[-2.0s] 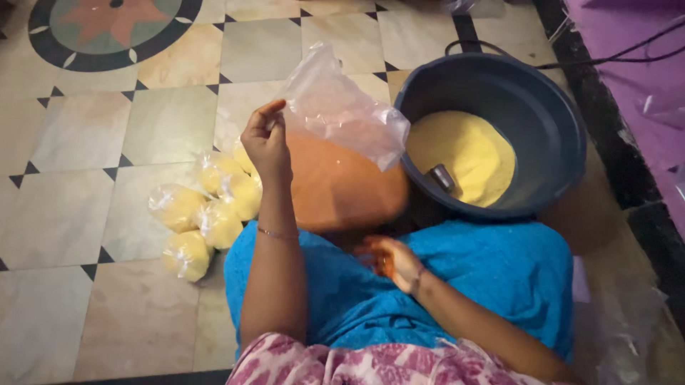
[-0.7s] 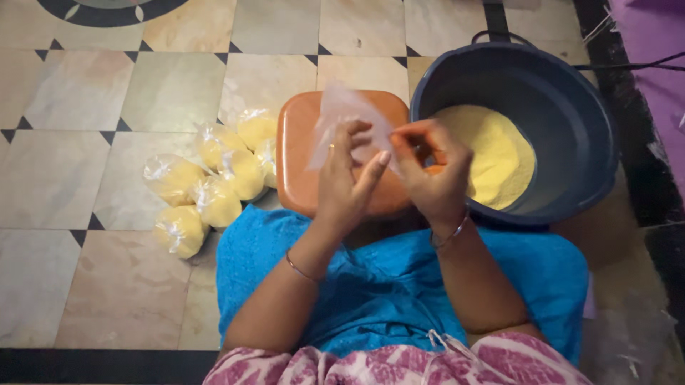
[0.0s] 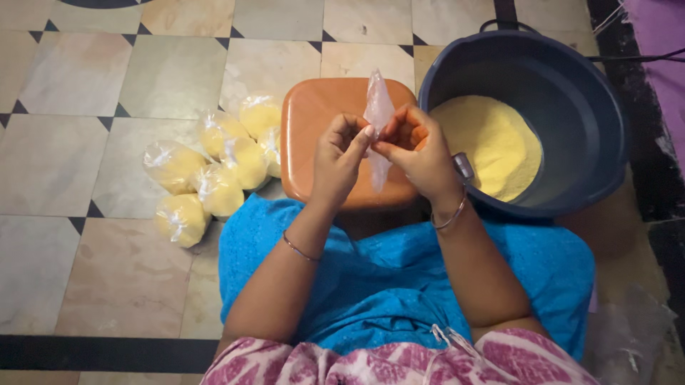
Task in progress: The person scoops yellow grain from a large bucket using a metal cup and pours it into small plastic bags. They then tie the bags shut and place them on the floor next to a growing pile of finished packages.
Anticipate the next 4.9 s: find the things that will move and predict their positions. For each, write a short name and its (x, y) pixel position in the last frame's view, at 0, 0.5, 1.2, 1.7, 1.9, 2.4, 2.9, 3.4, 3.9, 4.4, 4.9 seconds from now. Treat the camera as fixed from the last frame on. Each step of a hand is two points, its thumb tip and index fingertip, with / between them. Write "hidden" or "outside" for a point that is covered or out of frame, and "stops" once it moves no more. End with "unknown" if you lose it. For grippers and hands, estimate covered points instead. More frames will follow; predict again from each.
clear plastic bag: (378, 118) (369, 126) (390, 128) (390, 109) (402, 102) (438, 115) (371, 112) (380, 105) (379, 111) (371, 112) (366, 110)
small metal cup: (463, 167) (463, 167) (463, 167) (463, 167) (463, 167) (463, 167) (463, 167) (463, 167) (463, 167) (456, 165) (540, 152)
left hand: (370, 128)/(369, 129) (368, 128)/(363, 126) (376, 138)/(368, 135) (417, 189)/(414, 184) (419, 188)/(422, 177) (430, 193)/(438, 175) (413, 165)/(428, 127) (395, 158)/(405, 134) (396, 161)/(403, 136) (394, 161)/(414, 117) (394, 161)/(399, 135)
right hand: (377, 145)/(388, 130) (380, 143)/(396, 127) (407, 154)/(402, 138) (403, 114)/(386, 91) (420, 113)/(401, 98) (434, 106)/(422, 87) (393, 144)/(382, 130) (424, 139)/(416, 120) (495, 118)/(497, 101) (451, 173)/(442, 165) (505, 156)/(513, 150)

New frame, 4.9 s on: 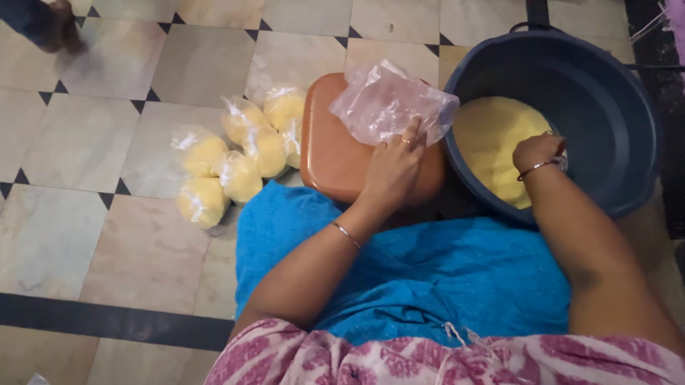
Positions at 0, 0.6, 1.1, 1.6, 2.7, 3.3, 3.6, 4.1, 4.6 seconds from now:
clear plastic bag: (391, 104) (395, 110) (395, 108) (397, 109) (388, 127) (378, 135) (372, 132) (376, 123) (384, 123)
small metal cup: (560, 158) hidden hidden (474, 157) (551, 128) (555, 118) (563, 105) (562, 89) (472, 98)
left hand: (414, 157)/(421, 130) (410, 154)/(421, 122) (409, 156)/(422, 122) (411, 156)/(425, 119) (420, 169)/(423, 160) (424, 172)/(429, 140) (411, 161)/(430, 121) (405, 152)/(412, 99) (419, 152)/(411, 91)
right hand: (522, 162)/(531, 157) (495, 185)/(487, 185) (481, 175)/(468, 168) (480, 156)/(481, 148) (557, 135)/(566, 127) (553, 126)/(563, 117) (561, 118)/(572, 109) (544, 108)/(561, 89) (457, 120)/(469, 109)

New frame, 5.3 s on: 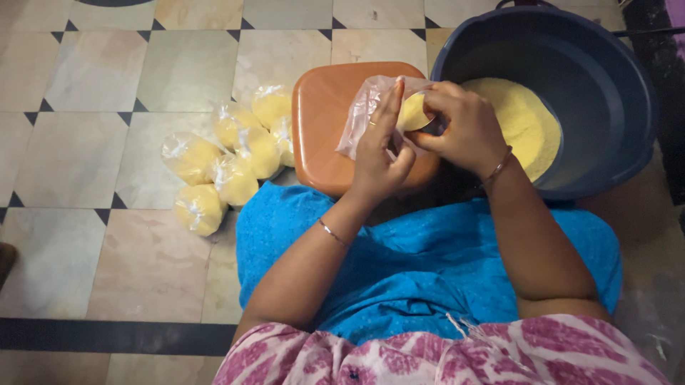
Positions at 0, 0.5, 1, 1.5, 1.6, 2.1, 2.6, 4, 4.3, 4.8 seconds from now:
clear plastic bag: (377, 113) (378, 112) (377, 113) (400, 115) (401, 115) (403, 121) (399, 121) (403, 123) (402, 124) (388, 121)
small metal cup: (420, 113) (417, 125) (410, 121) (483, 79) (514, 68) (518, 123) hidden (472, 99) (506, 87) (433, 127)
left hand: (403, 146)/(395, 81) (407, 148)/(402, 83) (409, 144)/(401, 84) (395, 147)/(392, 80) (395, 146)/(395, 81) (393, 148)/(394, 84) (390, 146)/(387, 83) (399, 156)/(409, 85) (397, 158)/(404, 87) (400, 158)/(400, 86)
right hand: (412, 136)/(427, 114) (406, 140)/(411, 90) (410, 133)/(399, 119) (470, 109)/(480, 45) (495, 95)/(509, 34) (513, 133)/(513, 107) (513, 143)/(502, 137) (481, 111)/(484, 102) (515, 106)/(522, 94) (457, 149)/(459, 131)

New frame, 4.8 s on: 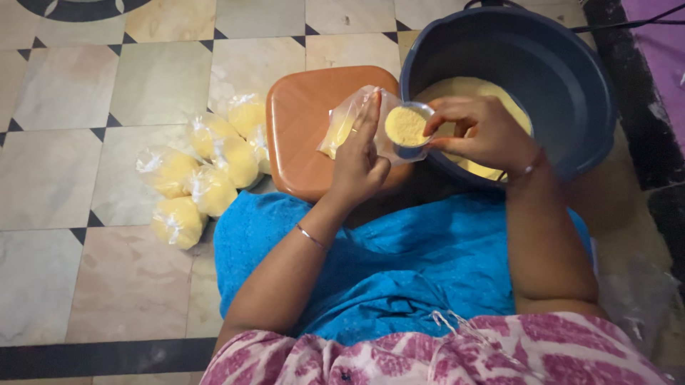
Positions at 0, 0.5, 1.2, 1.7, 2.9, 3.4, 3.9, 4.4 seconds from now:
clear plastic bag: (364, 125) (353, 126) (352, 129) (369, 126) (374, 138) (384, 137) (379, 130) (375, 127)
small metal cup: (408, 129) (400, 127) (388, 120) (426, 101) (460, 142) (453, 141) (462, 102) (472, 98)
left hand: (378, 161)/(374, 91) (386, 160)/(378, 95) (385, 157)/(372, 93) (379, 152)/(361, 85) (373, 160)/(376, 101) (374, 158)/(373, 97) (376, 158)/(378, 101) (374, 160)/(374, 93)
right hand: (432, 149)/(432, 132) (392, 148)/(405, 123) (383, 137)/(375, 116) (420, 130)/(424, 67) (463, 152)/(459, 146) (459, 150)/(458, 148) (471, 117)/(475, 110) (474, 116)/(485, 108)

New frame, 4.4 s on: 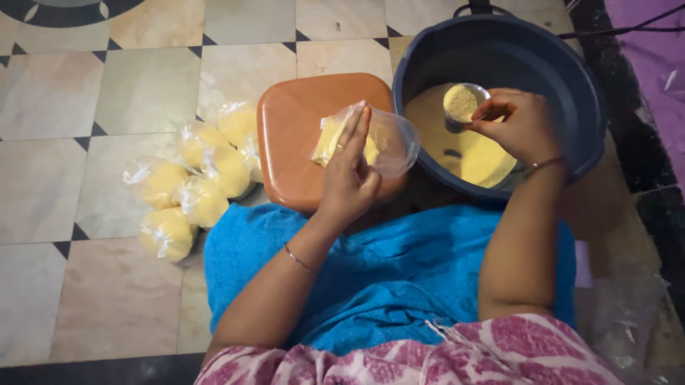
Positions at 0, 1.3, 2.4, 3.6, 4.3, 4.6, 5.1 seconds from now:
clear plastic bag: (366, 139) (346, 135) (364, 142) (359, 133) (354, 143) (360, 149) (362, 150)
small metal cup: (463, 107) (386, 138) (458, 123) hidden hidden hidden hidden
left hand: (366, 172)/(365, 106) (369, 169)/(372, 110) (372, 170)/(390, 129) (355, 162)/(353, 161) (307, 118)/(303, 117) (333, 138)/(321, 133) (324, 134)/(313, 137)
right hand: (467, 125)/(477, 117) (369, 152)/(389, 114) (454, 123)/(473, 108) (411, 133)/(403, 112) (402, 125)/(413, 124) (404, 125)/(418, 125) (415, 127)/(426, 126)

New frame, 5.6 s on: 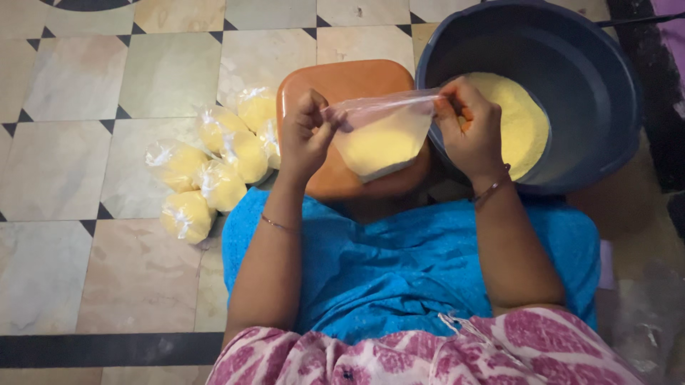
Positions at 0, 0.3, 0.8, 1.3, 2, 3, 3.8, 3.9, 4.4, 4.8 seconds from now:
clear plastic bag: (382, 136) (374, 135) (372, 134) (378, 140) (386, 142) (363, 142) (386, 159) (386, 159) (390, 162) (389, 164)
left hand: (343, 111)/(328, 113) (321, 102)/(335, 94) (319, 123)/(339, 92) (340, 118)/(345, 108) (351, 124)/(348, 127) (348, 110)/(367, 112) (394, 146)/(389, 148) (390, 141)/(386, 146) (383, 140)/(385, 138) (383, 140)/(388, 134)
right hand: (436, 97)/(438, 100) (432, 96)/(443, 88) (426, 107)/(413, 92) (426, 108)/(418, 101) (427, 104)/(427, 105) (379, 145)/(378, 136) (401, 127)/(397, 123) (399, 126)/(400, 124) (398, 125)/(401, 125) (393, 123)/(396, 124)

